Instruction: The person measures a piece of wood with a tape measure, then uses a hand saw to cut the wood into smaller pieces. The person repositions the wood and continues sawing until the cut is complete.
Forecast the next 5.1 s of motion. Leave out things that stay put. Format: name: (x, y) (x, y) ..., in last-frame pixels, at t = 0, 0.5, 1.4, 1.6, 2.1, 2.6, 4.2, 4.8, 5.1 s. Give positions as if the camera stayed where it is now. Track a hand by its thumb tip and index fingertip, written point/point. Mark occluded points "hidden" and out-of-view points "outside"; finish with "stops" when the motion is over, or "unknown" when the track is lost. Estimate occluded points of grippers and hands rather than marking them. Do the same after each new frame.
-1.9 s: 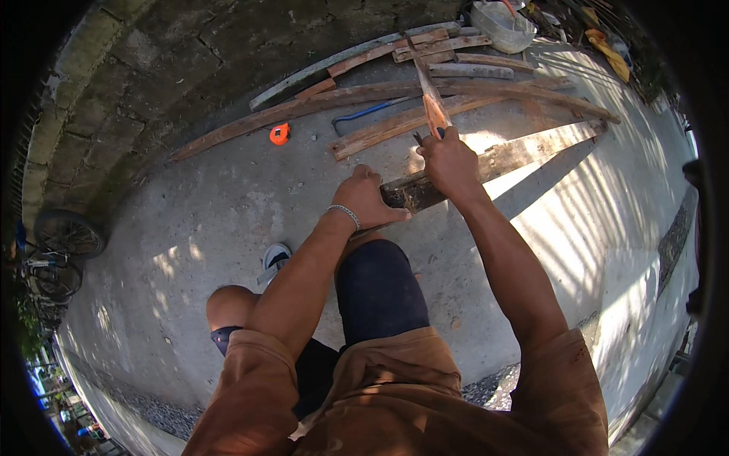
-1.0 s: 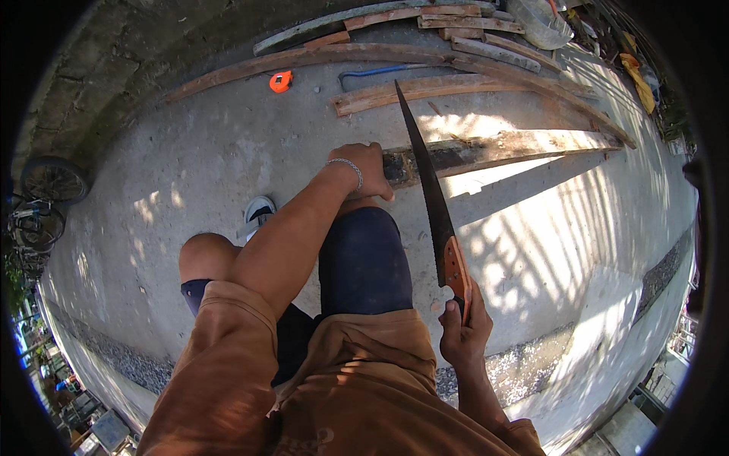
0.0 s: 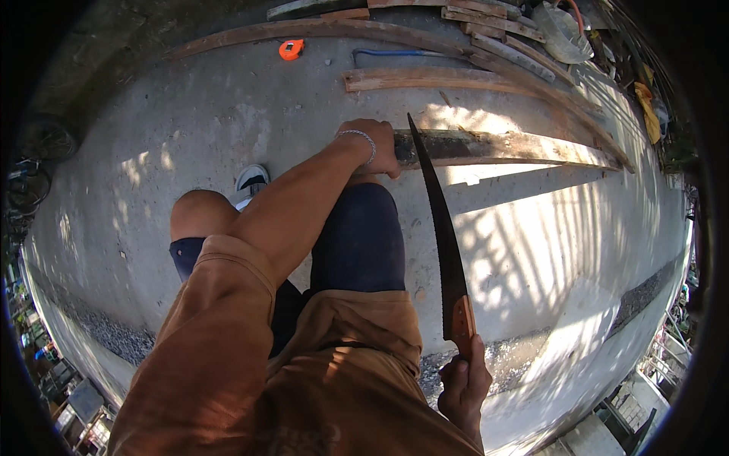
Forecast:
hand saw with orange handle: (448, 251) (434, 195) (427, 146) (430, 151) (426, 130) (425, 126) (427, 146) (427, 136) (435, 181)
right hand: (457, 356)/(469, 325) (450, 294)/(462, 261) (452, 246)/(461, 213) (452, 249)/(461, 217) (447, 225)/(457, 194) (448, 218)/(459, 188) (452, 235)/(460, 204) (453, 218)/(462, 187) (460, 256)/(470, 217)

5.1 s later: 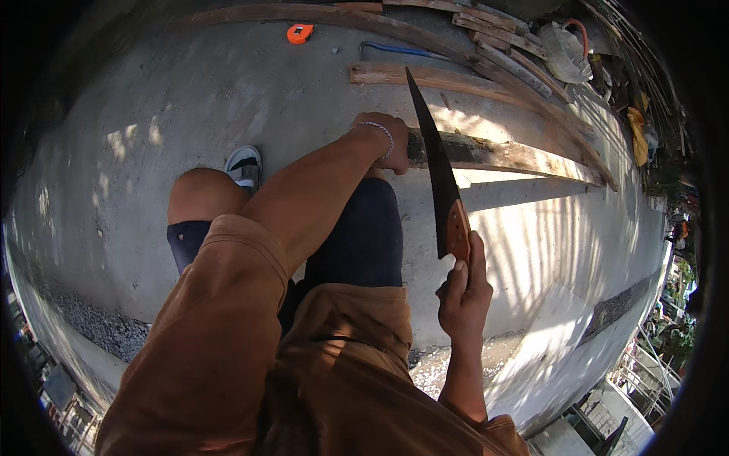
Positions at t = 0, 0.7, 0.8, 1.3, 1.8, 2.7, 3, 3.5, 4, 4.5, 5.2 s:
hand saw with orange handle: (442, 180) (433, 128) (439, 166) (438, 152) (437, 142) (440, 152) (447, 225) (444, 202) (453, 173) stops
left hand: (392, 168)/(385, 149) (392, 167)/(384, 147) (391, 162)/(385, 142) (392, 172)/(382, 154) (392, 172)/(381, 153) (395, 173)/(384, 151) (394, 169)/(382, 149) (393, 172)/(377, 151) (392, 175)/(372, 138) (400, 173)/(370, 133) (413, 165)/(377, 140)
right hand: (461, 253)/(472, 217) (451, 191)/(461, 160) (453, 258)/(465, 226) (451, 232)/(464, 203) (449, 228)/(460, 201) (454, 234)/(464, 203) (462, 313)/(476, 278) (457, 283)/(470, 250) (466, 237)/(476, 204) (462, 234)/(479, 198) (458, 246)/(479, 201)

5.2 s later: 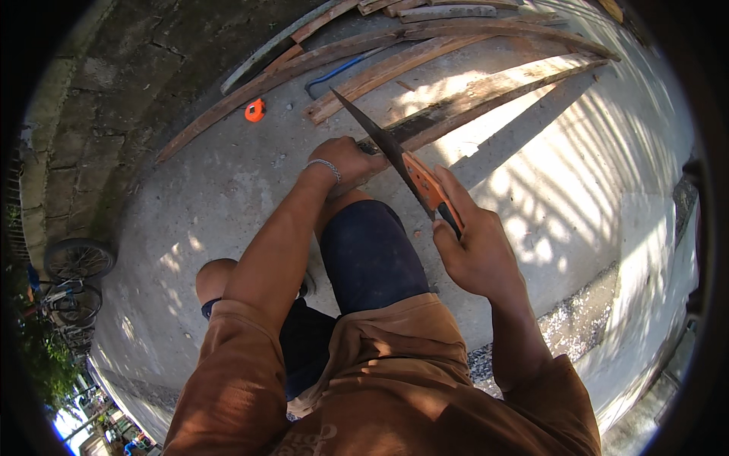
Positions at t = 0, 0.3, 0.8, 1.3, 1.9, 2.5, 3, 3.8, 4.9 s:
hand saw with orange handle: (394, 153) (394, 153) (393, 153) (394, 152) (405, 155) (446, 219) (406, 146) (441, 195) (458, 135)
long pale plank with a blackened end: (467, 101) (469, 101) (467, 102) (467, 101) (457, 107) (458, 103) (460, 101) (459, 100) (409, 42)
left hand: (386, 166)/(352, 162) (379, 175)/(351, 158) (383, 164)/(349, 153) (379, 185)/(349, 148) (372, 177)/(350, 146) (374, 178)/(355, 154) (373, 179)/(353, 150) (375, 178)/(356, 150) (322, 102)/(313, 80)
right hand: (442, 223)/(441, 165) (443, 224)/(440, 166) (441, 225)/(439, 168) (438, 225)/(441, 168) (439, 232)/(447, 192) (473, 318)/(483, 275) (445, 241)/(448, 199) (477, 305)/(489, 264) (429, 188)/(435, 164)

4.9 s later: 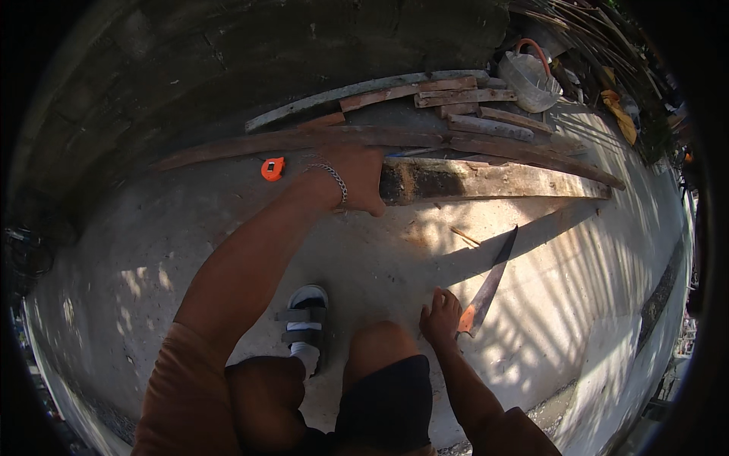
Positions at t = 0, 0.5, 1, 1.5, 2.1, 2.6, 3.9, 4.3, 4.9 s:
long pale plank with a blackened end: (478, 179) (468, 188) (475, 191) (476, 192) (467, 208) (429, 222) (460, 212) (466, 184) (462, 205)
reddish-brown medium plank: hidden (452, 170) (483, 177) (483, 179) (459, 187) stops
short weathered plank with nails: (408, 89) (408, 89) (408, 89) (408, 89) (408, 89) (408, 89) (474, 164) (490, 292) (379, 248)
left hand: (368, 210)/(362, 176) (372, 232)/(370, 188) (369, 231)/(358, 196) (367, 232)/(356, 199) (357, 251)/(358, 220) (363, 248)/(365, 224) (347, 250)/(350, 215) (342, 216)/(341, 184) (343, 239)/(340, 208)
right hand: (424, 306)/(437, 285) (374, 201)/(375, 179) (374, 219)/(371, 199) (370, 253)/(371, 231) (397, 172)/(406, 153) (351, 119)/(359, 98) (474, 187)/(467, 199) (453, 404)/(469, 392) (394, 328)/(408, 316)

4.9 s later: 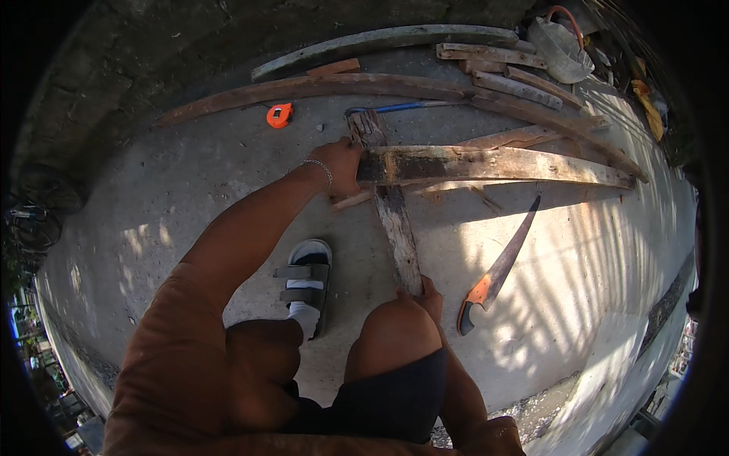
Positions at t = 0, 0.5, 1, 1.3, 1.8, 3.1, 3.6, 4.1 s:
hand saw with orange handle: (501, 268) (501, 268) (501, 268) (501, 268) (501, 268) (512, 279) (430, 247) (414, 246)
long pale plank with a blackened end: (484, 163) (489, 179) (489, 181) (488, 180) (493, 181) (499, 179) (493, 186) (492, 185)
short weathered plank with nails: (390, 203) (388, 206) (368, 210) (412, 203) (435, 200) (441, 208) stops
left hand: (350, 191)/(349, 157) (365, 211)/(361, 180) (373, 217)/(367, 181) (372, 215)/(365, 179) (370, 218)/(365, 178) (366, 218)/(365, 174) (368, 218)/(366, 186) (373, 220)/(369, 186)
right hand: (401, 293)/(417, 280) (392, 287)/(407, 280) (378, 281)/(392, 272) (411, 276)/(422, 271) (435, 267)/(448, 263) (480, 328)/(484, 330) (429, 327)/(440, 322) (420, 319)/(422, 311)

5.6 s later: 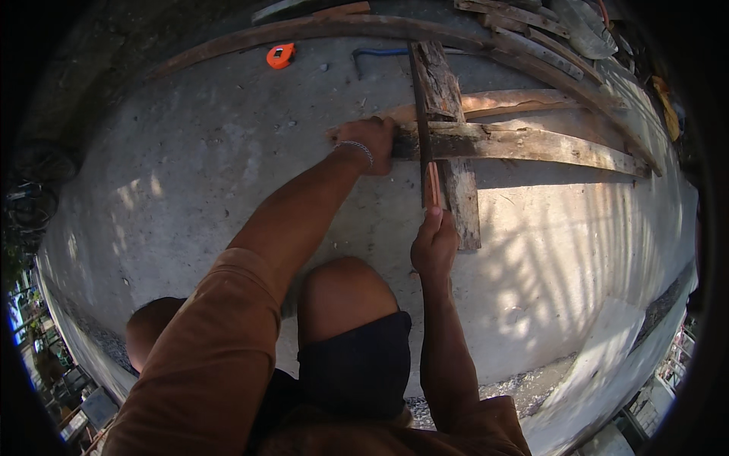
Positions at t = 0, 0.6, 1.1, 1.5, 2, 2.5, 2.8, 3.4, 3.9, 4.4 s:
hand saw with orange handle: (426, 142) (425, 130) (427, 141) (428, 124) (428, 121) (428, 123) (438, 213) (429, 125) (430, 134) (428, 139)
right hand: (433, 232)/(427, 241) (432, 225)/(426, 232) (434, 239)/(426, 247) (445, 222)/(434, 229) (439, 217)/(433, 223) (439, 218)/(432, 226) (444, 275)/(436, 283) (442, 226)/(436, 234) (439, 224)/(434, 232) (437, 234)/(430, 242)

